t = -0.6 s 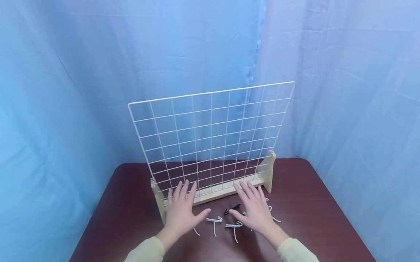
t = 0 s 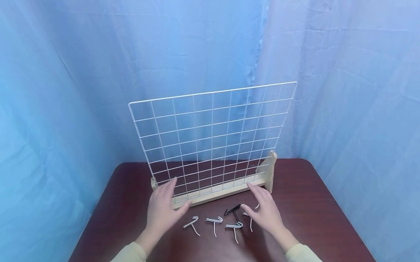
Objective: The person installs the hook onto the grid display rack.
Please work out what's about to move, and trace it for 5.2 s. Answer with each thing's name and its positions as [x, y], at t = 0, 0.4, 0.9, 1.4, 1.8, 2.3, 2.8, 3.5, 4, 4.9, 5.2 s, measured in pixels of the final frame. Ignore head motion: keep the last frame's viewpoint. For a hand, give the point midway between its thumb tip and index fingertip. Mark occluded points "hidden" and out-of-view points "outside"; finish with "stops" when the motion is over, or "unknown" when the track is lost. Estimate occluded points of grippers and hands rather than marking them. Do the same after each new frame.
left hand: [187, 188] [171, 184] [156, 180] [153, 175] [154, 176] [157, 177] stops
right hand: [247, 193] [255, 194] [265, 196] [274, 200] [277, 205] [281, 209] [280, 211] [278, 216] stops

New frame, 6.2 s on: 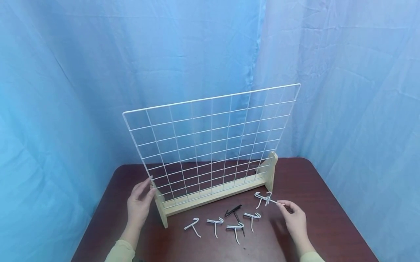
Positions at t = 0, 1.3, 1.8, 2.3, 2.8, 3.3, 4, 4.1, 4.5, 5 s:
white metal hook: [269, 199] [272, 165] [270, 153] [270, 140] [269, 136] [266, 135] stops
right hand: [281, 200] [283, 168] [280, 157] [281, 145] [279, 141] [276, 139] [273, 144] [273, 145] [274, 156] [272, 171]

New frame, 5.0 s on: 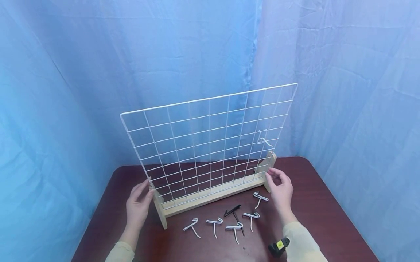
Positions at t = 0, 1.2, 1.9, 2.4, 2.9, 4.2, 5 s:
right hand: [271, 171] [268, 195] [266, 212] [260, 221] stops

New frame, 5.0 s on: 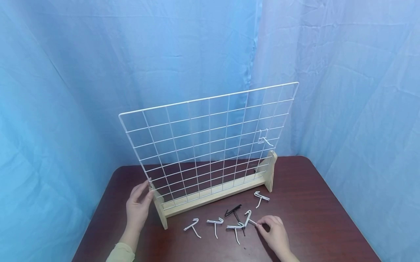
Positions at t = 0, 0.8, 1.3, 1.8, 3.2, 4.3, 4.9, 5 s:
white metal hook: [249, 220] [251, 216] [251, 216] [252, 214] [255, 185] [251, 154] [253, 143] [253, 143]
right hand: [260, 222] [261, 217] [259, 213] [260, 208] [264, 184] [262, 156] [265, 147] [265, 146]

